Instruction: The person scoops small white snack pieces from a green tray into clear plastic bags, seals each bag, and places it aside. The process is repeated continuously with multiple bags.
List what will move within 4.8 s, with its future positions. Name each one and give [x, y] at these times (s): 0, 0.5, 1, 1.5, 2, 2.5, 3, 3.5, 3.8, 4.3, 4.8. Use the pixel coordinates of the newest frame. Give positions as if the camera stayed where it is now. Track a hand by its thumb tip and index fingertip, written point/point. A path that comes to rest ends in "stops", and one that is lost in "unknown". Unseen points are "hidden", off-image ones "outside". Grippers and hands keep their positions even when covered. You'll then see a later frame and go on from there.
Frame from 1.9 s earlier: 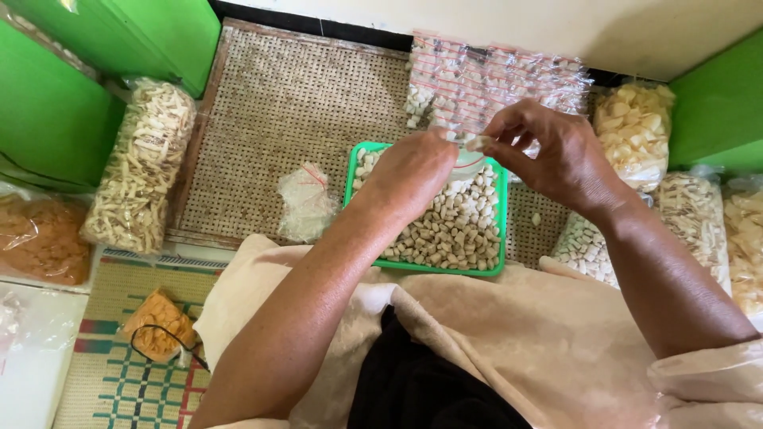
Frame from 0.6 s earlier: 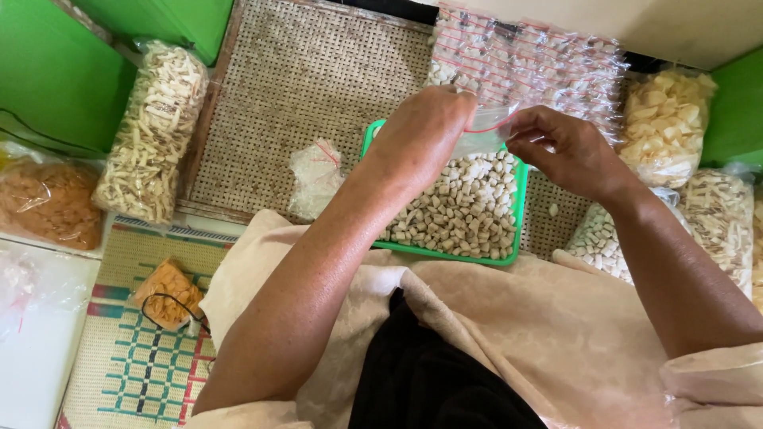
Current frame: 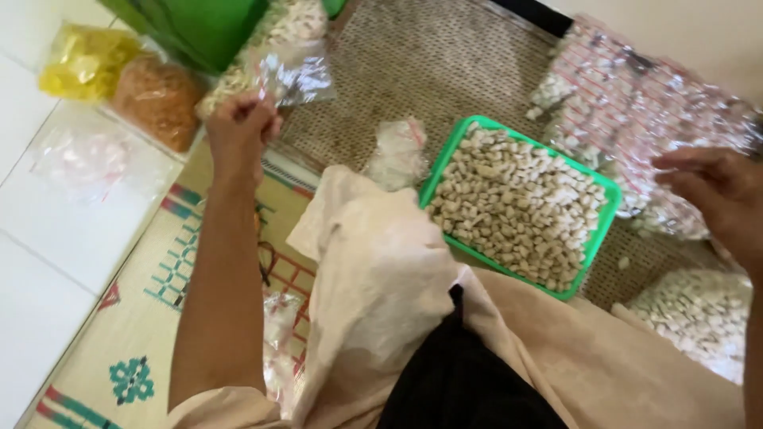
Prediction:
clear zip bag with red stripe: [296, 74] [252, 273] [246, 314] [246, 314] [246, 314] [246, 314] [246, 314] [246, 314] [246, 314] hidden hidden
clear zip bag with red stripe: hidden hidden hidden hidden hidden [400, 136] [402, 144] [407, 132] [455, 101] [592, 24] [678, 34]
left hand: [276, 109]/[274, 103] [257, 287]/[252, 290] [251, 265]/[214, 266] [384, 156]/[388, 144] [382, 158]/[391, 137] [388, 147]/[384, 121] [385, 151]/[393, 135] [389, 159]/[394, 149] [418, 91]/[420, 80] [594, 39]/[584, 27] [632, 75]/[620, 31]
right hand: [666, 174]/[664, 161] [656, 169]/[643, 158] [660, 179]/[650, 166] [646, 210]/[637, 198] [497, 137]/[490, 126] [410, 133]/[406, 114] [409, 131]/[409, 127] [426, 105]/[423, 98] [465, 82]/[462, 73] outside [659, 67]/[677, 23]

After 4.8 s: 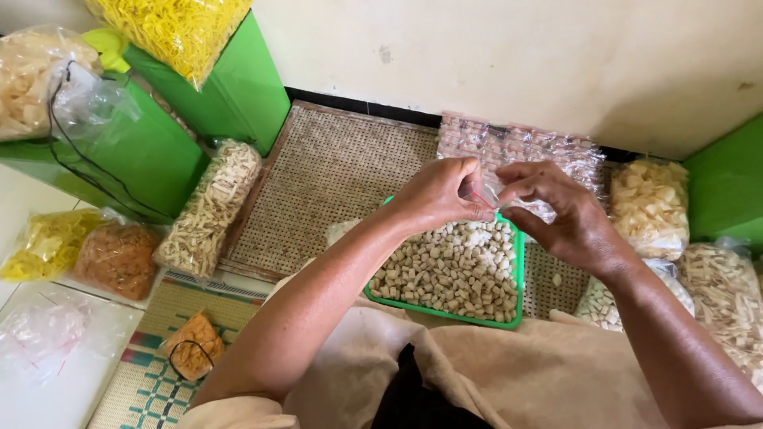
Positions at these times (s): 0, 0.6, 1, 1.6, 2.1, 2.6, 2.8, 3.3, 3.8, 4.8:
clear zip bag with red stripe: [507, 197] [489, 211] [489, 231] [490, 247] [491, 243] [449, 195] [437, 198] [437, 201] [469, 223] [470, 216]
left hand: [494, 223]/[471, 198] [465, 214]/[477, 182] [468, 219]/[484, 207] [480, 227]/[487, 228] [474, 240]/[479, 238] [427, 218]/[427, 199] [409, 204]/[419, 213] [409, 202]/[422, 205] [439, 219]/[454, 217] [446, 214]/[454, 201]
right hand: [505, 220]/[499, 198] [512, 209]/[506, 200] [496, 218]/[492, 213] [494, 254]/[486, 249] [495, 239]/[485, 248] [464, 189]/[458, 185] [423, 247]/[423, 241] [431, 253]/[428, 246] [480, 210]/[480, 199] [508, 251]/[500, 244]

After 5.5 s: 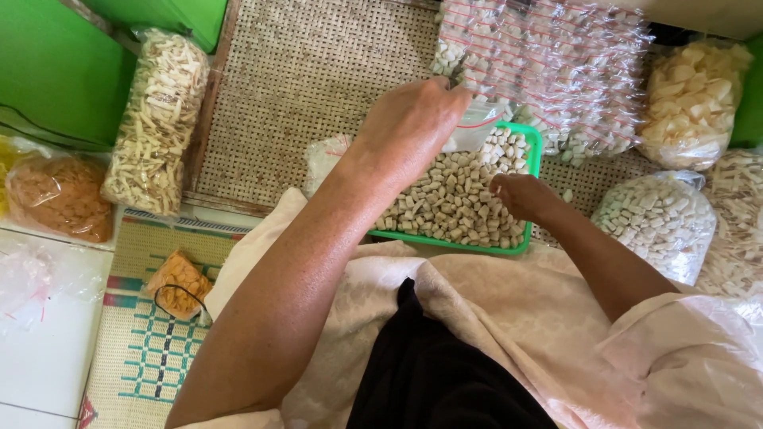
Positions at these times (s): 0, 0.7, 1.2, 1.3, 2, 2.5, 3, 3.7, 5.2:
clear zip bag with red stripe: [476, 126] [478, 132] [494, 147] [495, 149] [493, 152] [472, 121] [470, 121] [463, 116] [477, 122]
small white snack pieces: hidden [488, 191] [514, 116] [507, 120] hidden hidden hidden hidden hidden
left hand: [434, 127]/[452, 109] [436, 125]/[455, 122] [456, 141]/[477, 133] [462, 152]/[479, 136] [473, 147]/[487, 132] [440, 125]/[449, 101] [430, 128]/[442, 107] [424, 121]/[442, 109] [441, 113]/[455, 114]
right hand: [503, 195]/[495, 196] [488, 198]/[486, 188] [522, 123]/[531, 103] [512, 132]/[516, 118] [520, 131]/[500, 127] [485, 179]/[476, 178] [490, 182]/[486, 166] [474, 158]/[474, 149] [484, 141]/[490, 129]

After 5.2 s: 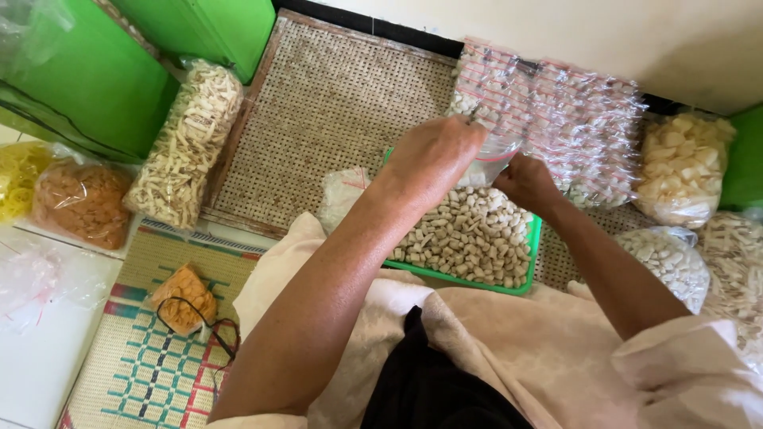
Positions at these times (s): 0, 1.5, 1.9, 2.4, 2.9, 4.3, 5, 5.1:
clear zip bag with red stripe: [490, 160] [524, 157] [510, 157] [500, 160] [501, 161] [506, 181] [508, 181] [510, 176]
left hand: [459, 150]/[471, 151] [496, 155]/[502, 159] [466, 145]/[482, 150] [454, 154]/[480, 141] [459, 155]/[482, 147] [487, 171]/[504, 159] [513, 193]/[505, 157] [513, 185]/[504, 152]
right hand: [491, 180]/[496, 171] [513, 189]/[514, 174] [474, 273]/[454, 267] [502, 242]/[475, 231] [452, 250]/[450, 244] [520, 163]/[515, 151] [529, 171]/[519, 152] [530, 178]/[530, 133]

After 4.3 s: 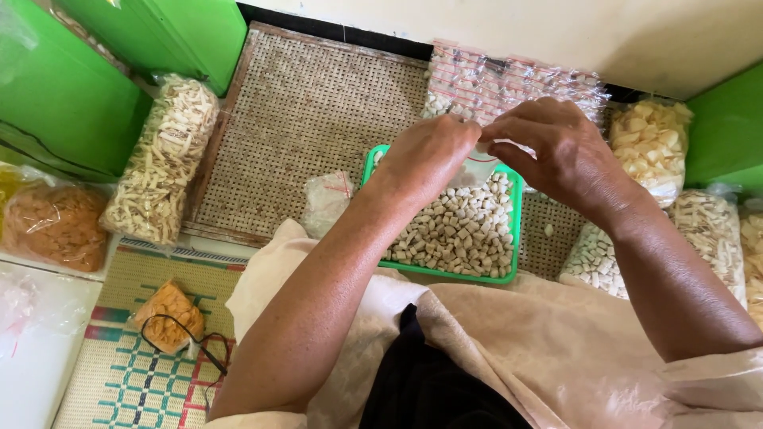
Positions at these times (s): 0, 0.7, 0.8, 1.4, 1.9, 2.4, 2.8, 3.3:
clear zip bag with red stripe: [475, 168] [477, 168] [478, 163] [484, 151] [488, 150] [483, 152] [480, 153] [475, 153]
left hand: [456, 160]/[471, 147] [483, 179]/[472, 145] [481, 171]/[471, 141] [446, 140]/[462, 142] [441, 143]/[461, 140] [443, 137]/[459, 149] stops
right hand: [484, 148]/[478, 137] [495, 157]/[484, 140] [496, 163]/[492, 120] [486, 166]/[475, 155] [479, 216]/[474, 211] [466, 237]/[468, 226] [470, 219]/[476, 209] [483, 211]/[483, 201]

